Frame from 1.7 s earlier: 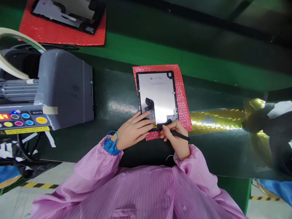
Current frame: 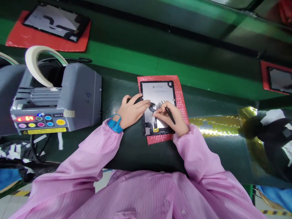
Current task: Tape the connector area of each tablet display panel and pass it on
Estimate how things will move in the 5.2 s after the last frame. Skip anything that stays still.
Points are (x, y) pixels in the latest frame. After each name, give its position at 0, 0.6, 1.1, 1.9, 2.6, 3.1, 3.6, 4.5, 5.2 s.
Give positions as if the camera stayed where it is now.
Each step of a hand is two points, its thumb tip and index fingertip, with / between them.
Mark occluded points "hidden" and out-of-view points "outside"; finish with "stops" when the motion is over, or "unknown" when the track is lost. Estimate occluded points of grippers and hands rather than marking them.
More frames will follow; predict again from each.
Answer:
black tweezers: (169, 113) (165, 107) (163, 106) (195, 120) (198, 100) (201, 83) (233, 129) (225, 129) (196, 144)
display panel on red bubble wrap: (159, 106) (159, 106) (159, 106) (163, 103) (156, 23) (135, 25) stops
display panel on red bubble wrap: (281, 80) (281, 80) (281, 80) (281, 80) (263, 69) (209, 62) (158, 109) (165, 113) (165, 110)
white tape strip: (154, 112) (150, 106) (149, 107) hidden hidden hidden hidden hidden hidden
left hand: (145, 109)/(152, 106) (144, 109)/(149, 104) (146, 119)/(151, 114) (158, 132)/(166, 121) (180, 77)/(178, 63) unknown
right hand: (154, 115)/(165, 114) (150, 106)/(160, 106) (149, 105)/(159, 105) (186, 115)/(193, 114) (246, 82)/(241, 80) (204, 71)/(204, 74) (228, 118)/(219, 119) (214, 120)/(215, 124) (190, 134)/(192, 142)

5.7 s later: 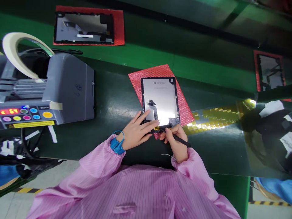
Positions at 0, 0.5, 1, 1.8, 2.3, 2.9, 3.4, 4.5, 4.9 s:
black tweezers: (177, 138) (176, 138) (186, 135) (193, 142) (205, 119) (180, 109) (164, 102) (165, 101) (174, 87)
white tape strip: (53, 134) (53, 134) (53, 134) (114, 132) (184, 112) (165, 109) (152, 103) stops
left hand: (149, 133)/(160, 123) (149, 133)/(159, 123) (149, 133)/(160, 128) (124, 144)/(132, 145) (157, 134)/(163, 127) (149, 111)/(156, 105) (149, 106)/(154, 101) (147, 105)/(152, 100) (147, 117)/(153, 111)
right hand: (165, 129)/(169, 135) (164, 128)/(168, 135) (177, 125)/(180, 131) (185, 130)/(180, 127) (178, 115)/(194, 119) (163, 111)/(176, 110) (149, 107)/(162, 104) (151, 103)/(162, 103) (151, 97)/(164, 90)

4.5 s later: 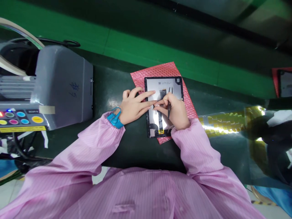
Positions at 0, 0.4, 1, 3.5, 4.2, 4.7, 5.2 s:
black tweezers: (169, 105) (180, 90) (199, 116) (233, 141) (216, 124) (212, 134) (216, 126)
display panel on red bubble wrap: (164, 106) (164, 106) (164, 107) (105, 19) stops
display panel on red bubble wrap: (285, 83) (285, 83) (285, 83) hidden (158, 106) stops
white tape strip: (154, 106) (154, 108) hidden (103, 29) stops
left hand: (150, 107)/(155, 102) (148, 119)/(155, 113) (148, 136)/(157, 122) unknown
right hand: (154, 106)/(166, 106) (155, 99)/(169, 92) (189, 113)/(197, 114) (236, 133)/(221, 128) (206, 113)/(207, 120) (205, 121)/(206, 127) (205, 117)/(208, 121)

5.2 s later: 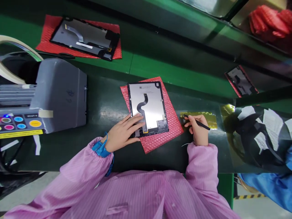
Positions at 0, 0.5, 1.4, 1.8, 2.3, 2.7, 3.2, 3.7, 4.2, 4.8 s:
black tweezers: (198, 123) (198, 129) (165, 139) (164, 138) (174, 138) (174, 138) (165, 136) (151, 109) (149, 107) (190, 125)
white tape strip: (37, 145) (37, 145) (37, 145) (37, 145) (37, 145) (34, 142) (144, 139) (136, 114) (139, 115) (144, 114)
left hand: (141, 139)/(145, 124) (141, 140)/(144, 127) (138, 137)/(145, 132) (139, 137)/(146, 133) (135, 140)/(143, 126) (25, 147)/(50, 155) (146, 151)/(154, 142) (137, 128)/(142, 124) (137, 125)/(140, 117) (150, 145)/(159, 131)
right hand: (189, 115)/(193, 119) (188, 119)/(192, 126) (153, 132)/(158, 137) (152, 133)/(157, 137) (165, 129)/(167, 134) (164, 130)/(166, 134) (144, 139)/(156, 137) (135, 110)/(148, 110) (136, 106)/(147, 105) (183, 120)/(189, 119)

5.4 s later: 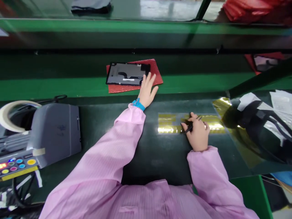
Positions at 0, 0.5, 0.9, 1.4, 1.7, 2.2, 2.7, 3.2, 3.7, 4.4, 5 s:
black tweezers: (191, 126) (200, 121) (191, 122) (194, 122) (203, 126) (196, 129) (197, 131) (188, 120) (190, 118) (206, 75) (152, 114)
display panel on red bubble wrap: (129, 74) (108, 71) stops
display panel on red bubble wrap: (266, 63) (266, 63) (266, 63) (266, 63) (266, 63) (266, 63) (266, 63) (266, 63) (266, 63) (222, 63) (151, 92)
white tape strip: (128, 80) (35, 86) stops
white tape strip: (39, 178) (39, 178) (39, 178) (39, 178) (39, 178) (39, 178) (40, 180) (135, 125) (141, 122) (125, 105) (112, 90)
left hand: (157, 86)/(154, 76) (158, 138)/(165, 129) (158, 137)/(165, 129) (159, 137)/(165, 127) (151, 131)/(155, 120) (128, 171)/(131, 156) (44, 186)/(52, 183) (133, 158)/(137, 130) (135, 138)/(140, 125) unknown
right hand: (183, 123)/(187, 122) (196, 114)/(194, 114) (180, 117)/(185, 120) (183, 116)/(187, 120) (193, 119)/(195, 122) (186, 126)/(190, 125) (187, 128)/(190, 126) (180, 119)/(181, 114) (188, 111)/(185, 111) (205, 73)/(202, 71) (145, 106)/(148, 112)

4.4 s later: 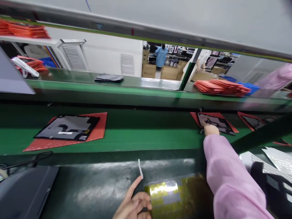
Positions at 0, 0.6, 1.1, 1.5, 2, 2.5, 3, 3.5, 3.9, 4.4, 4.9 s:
black tweezers: (203, 130) (157, 188) outside outside (166, 215) (163, 213) (161, 212) (161, 211) (162, 214) (156, 214) (144, 189)
display panel on red bubble wrap: (214, 123) (157, 159) (139, 186) (127, 195) (125, 186) stops
white tape strip: (125, 168) (114, 149) (88, 149) (80, 163) (139, 217) (143, 200) (143, 202) (142, 203) (144, 201) outside (130, 195)
right hand: (202, 128)/(198, 125) (148, 174)/(152, 185) (199, 202)/(213, 218) (189, 208)/(175, 198) (153, 218)/(162, 218) outside/(159, 218) (151, 218)/(158, 218) (150, 218)/(158, 217) outside/(159, 217) outside/(152, 218) (126, 206)/(143, 188)

